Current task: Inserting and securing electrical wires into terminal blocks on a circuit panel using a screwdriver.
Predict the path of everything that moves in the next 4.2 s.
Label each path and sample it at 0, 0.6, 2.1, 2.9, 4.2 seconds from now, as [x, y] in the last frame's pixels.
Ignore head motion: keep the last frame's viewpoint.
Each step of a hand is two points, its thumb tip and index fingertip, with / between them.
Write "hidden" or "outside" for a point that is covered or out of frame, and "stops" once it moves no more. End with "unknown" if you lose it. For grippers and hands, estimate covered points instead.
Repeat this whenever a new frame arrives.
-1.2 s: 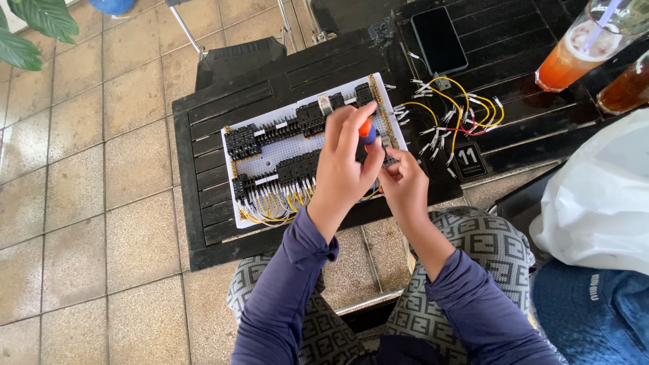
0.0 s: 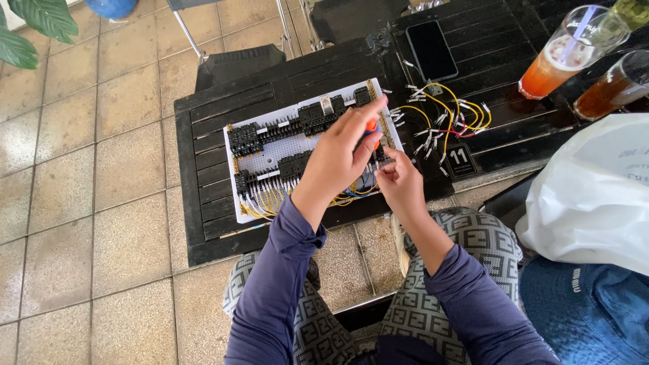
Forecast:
orange and blue screwdriver: [372, 130] [376, 134] [319, 137] [327, 146] [321, 133]
left hand: [380, 135]/[383, 102] [388, 141]/[384, 105] [333, 141]/[322, 109] [344, 145]/[339, 120] [328, 138]/[322, 107]
right hand: [381, 173]/[386, 150] [452, 129]/[461, 115] [354, 174]/[354, 183] [352, 174]/[352, 185] [350, 170]/[349, 180]

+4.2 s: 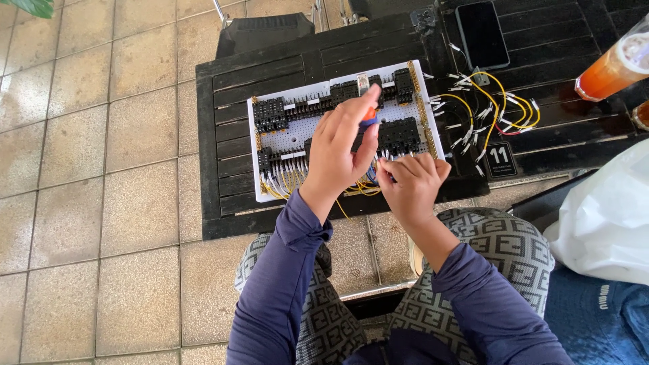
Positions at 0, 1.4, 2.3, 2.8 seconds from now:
orange and blue screwdriver: [370, 118] [373, 122] [386, 132] [393, 131]
short wire with white ferrules: [377, 167] [392, 176] [403, 173] [402, 174]
left hand: [376, 123]/[378, 87] [385, 124]/[389, 94] [396, 133]/[405, 103] [403, 132]/[412, 101]
right hand: [385, 159]/[383, 171] [394, 178]/[399, 172] [414, 161]/[413, 156] [410, 158]/[410, 153]

